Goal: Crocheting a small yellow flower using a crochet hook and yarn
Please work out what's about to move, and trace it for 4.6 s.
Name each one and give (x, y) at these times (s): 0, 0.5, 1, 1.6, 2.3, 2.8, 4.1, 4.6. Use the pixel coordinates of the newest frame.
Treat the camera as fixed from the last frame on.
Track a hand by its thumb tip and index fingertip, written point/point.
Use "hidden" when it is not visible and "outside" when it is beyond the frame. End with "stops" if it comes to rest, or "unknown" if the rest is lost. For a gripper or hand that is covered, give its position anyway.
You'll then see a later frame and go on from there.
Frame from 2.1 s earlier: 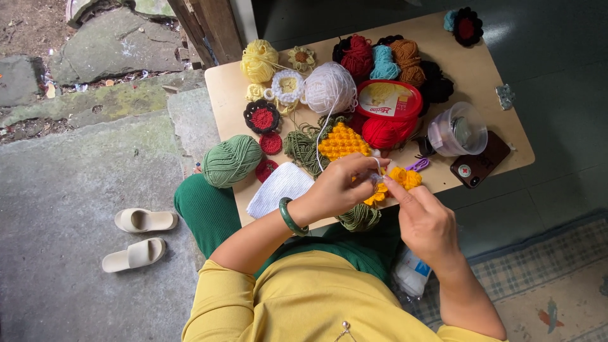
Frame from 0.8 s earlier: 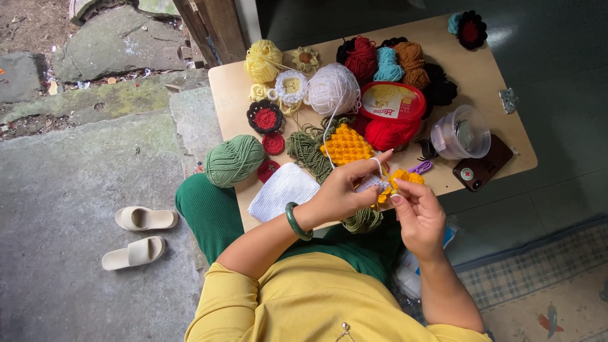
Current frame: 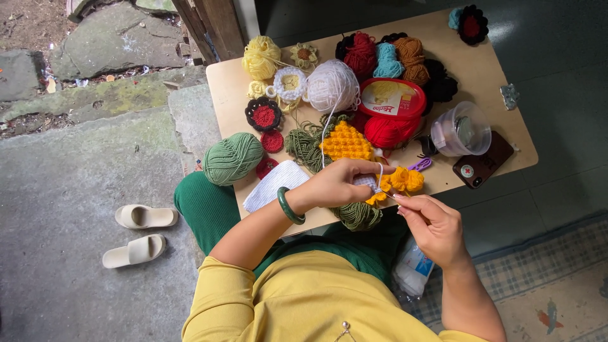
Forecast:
small white crochet work in progress: (367, 182) (365, 179) (379, 187) (375, 188) (386, 184) (379, 182) (399, 178) (357, 193)
yellow-handled crochet hook: (395, 199) (394, 194) (401, 198) (396, 195) (394, 190) (394, 188) (421, 189) (399, 182)
left hand: (365, 191)/(383, 172) (367, 188)/(384, 172) (384, 196)/(396, 174) (379, 194)/(394, 175) (384, 186)/(395, 167) (388, 187)/(390, 158) (398, 187)/(414, 146) (358, 192)/(367, 170)
right hand: (400, 206)/(395, 200) (403, 204)/(396, 197) (405, 203)/(395, 184) (414, 207)/(392, 192) (399, 199)/(391, 183) (397, 196)/(395, 182) (425, 198)/(418, 177) (409, 189)/(397, 165)

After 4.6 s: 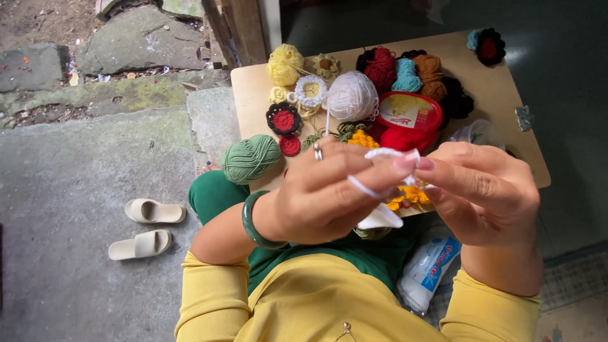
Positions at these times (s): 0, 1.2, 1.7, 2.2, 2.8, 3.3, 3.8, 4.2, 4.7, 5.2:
small white crochet work in progress: (388, 185) (398, 168) (386, 171) (385, 178) (387, 180) (365, 178) (371, 176) (372, 176) (377, 173) (363, 179)
yellow-handled crochet hook: (423, 182) (414, 178) (409, 182) (412, 196) (408, 192) (381, 185) (383, 183) (385, 185) (385, 180) (380, 179)
left hand: (387, 186)/(400, 163) (405, 171)/(419, 144) (387, 175)/(403, 155) (386, 184)/(404, 173) (388, 184)/(407, 158) (363, 182)/(381, 160) (362, 180)/(382, 159) (367, 179)/(387, 161) (372, 178)/(388, 156) (372, 180)/(374, 146)
right hand: (431, 190)/(422, 166) (418, 180)/(424, 166) (413, 189)/(412, 182) (420, 203)/(415, 194) (412, 198)/(401, 182) (398, 197)/(377, 183) (392, 196)/(375, 181) (392, 195)/(378, 181) (389, 191)/(381, 173) (383, 185)/(378, 171)

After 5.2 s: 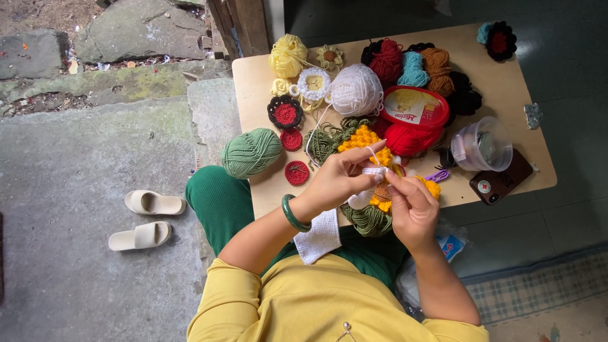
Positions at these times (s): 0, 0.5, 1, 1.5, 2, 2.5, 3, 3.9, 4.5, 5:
small white crochet work in progress: (371, 179) (370, 173) (383, 178) (376, 178) (366, 180) (378, 189) (378, 191) (388, 181) (373, 181) (383, 186)
yellow-handled crochet hook: (389, 179) (389, 182) (402, 185) (396, 186) (394, 191) (402, 199) (396, 196) (396, 189) (394, 189) (405, 197)
left hand: (380, 180)/(383, 145) (369, 176)/(387, 155) (388, 188)/(401, 155) (386, 186)/(394, 155) (363, 186)/(384, 166) (388, 195)/(404, 171) (384, 194)/(399, 170) (387, 191)/(397, 168) (381, 191)/(389, 165) (382, 189)/(400, 174)
right hand: (391, 185)/(387, 171) (401, 197)/(385, 180) (408, 195)/(398, 176) (399, 191)/(400, 172) (400, 201)/(395, 193) (405, 205)/(397, 185) (409, 207)/(395, 193) (400, 203)/(393, 186) (403, 199)/(391, 185) (410, 203)/(400, 181)

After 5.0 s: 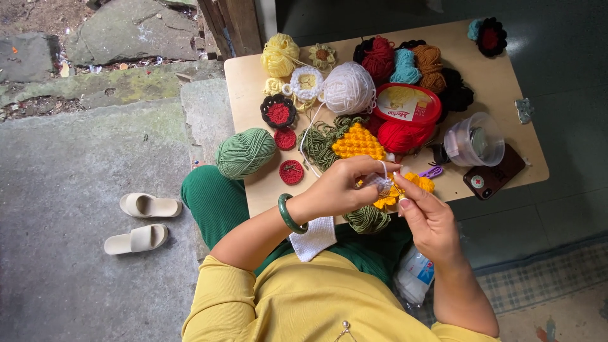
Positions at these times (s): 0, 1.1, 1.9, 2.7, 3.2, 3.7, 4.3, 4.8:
small white crochet work in progress: (377, 184) (365, 176) (378, 188) (385, 188) (390, 180) (375, 185) (385, 190) (373, 185)
left hand: (377, 187)/(394, 171) (372, 181)/(384, 159) (382, 194)/(396, 167) (380, 190)/(399, 171) (391, 190)/(401, 164) (376, 187)/(387, 157) (391, 197)/(405, 168) (381, 188)/(391, 166)
right hand: (404, 200)/(394, 178) (396, 194)/(396, 184) (402, 203)/(395, 185) (412, 210)/(393, 192) (403, 203)/(399, 184) (405, 202)/(390, 187) (409, 206)/(399, 189) (401, 198)/(400, 181)

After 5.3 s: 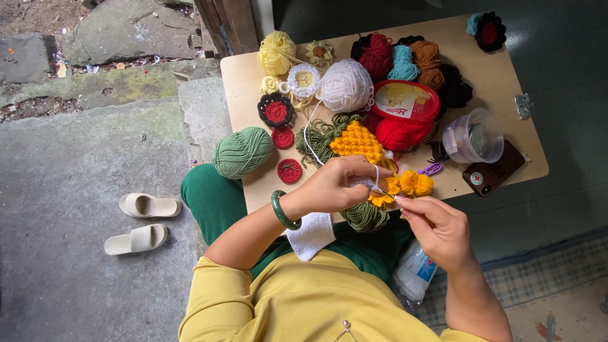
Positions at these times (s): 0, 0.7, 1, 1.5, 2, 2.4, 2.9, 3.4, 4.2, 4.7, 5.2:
small white crochet work in progress: (364, 184) (378, 192) (386, 186) (376, 182) (384, 191) (395, 192) (368, 184) (373, 190) (373, 191) (372, 193) (382, 192)
yellow-handled crochet hook: (391, 197) (397, 198) (397, 191) (394, 188) (406, 198) (406, 198) (397, 191) (403, 207) (402, 203) (404, 210) (403, 199)
left hand: (365, 187)/(388, 172) (380, 194)/(395, 178) (383, 191)/(393, 182) (378, 187)/(390, 164) (389, 199)/(404, 173) (393, 197)/(408, 170) (372, 192)/(388, 170) (376, 199)/(391, 186) (382, 202)/(402, 186) (379, 204)/(402, 191) (382, 196)/(397, 174)
right hand: (402, 210)/(395, 202) (412, 209)/(393, 195) (413, 205)/(395, 189) (405, 200)/(392, 185) (413, 206)/(401, 187) (410, 201)/(403, 183) (402, 202)/(397, 190) (408, 211)/(400, 196) (410, 212)/(401, 202) (413, 217)/(403, 207) (410, 207)/(399, 191)

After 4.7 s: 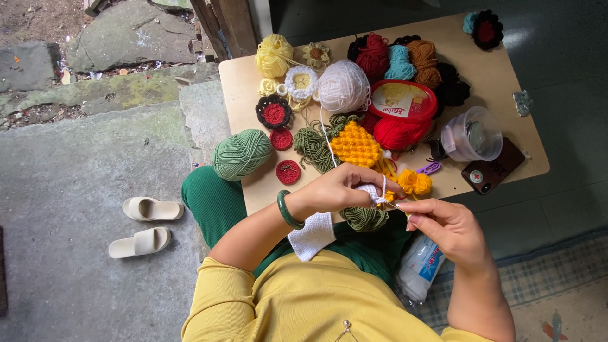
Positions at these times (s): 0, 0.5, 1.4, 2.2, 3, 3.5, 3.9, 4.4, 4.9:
small white crochet work in progress: (370, 193) (379, 192) (384, 185) (370, 183) (385, 187) (383, 189) (367, 184) (364, 192) (379, 192)
yellow-handled crochet hook: (402, 209) (401, 198) (396, 192) (390, 191) (407, 197) (404, 192) (396, 191) (401, 212) (401, 200)
left hand: (377, 204)/(399, 191) (379, 195)/(394, 174) (381, 190)/(396, 169) (370, 188)/(381, 164) (381, 196)/(401, 157) (391, 193)/(400, 169) (372, 187)/(382, 170) (366, 200)/(387, 183) (379, 196)/(396, 168)
right hand: (412, 216)/(401, 206) (407, 206)/(396, 190) (403, 206)/(390, 191) (405, 203)/(388, 189) (416, 205)/(404, 187) (408, 197)/(406, 181) (399, 200)/(397, 191) (410, 215)/(402, 204) (411, 210)/(397, 193)

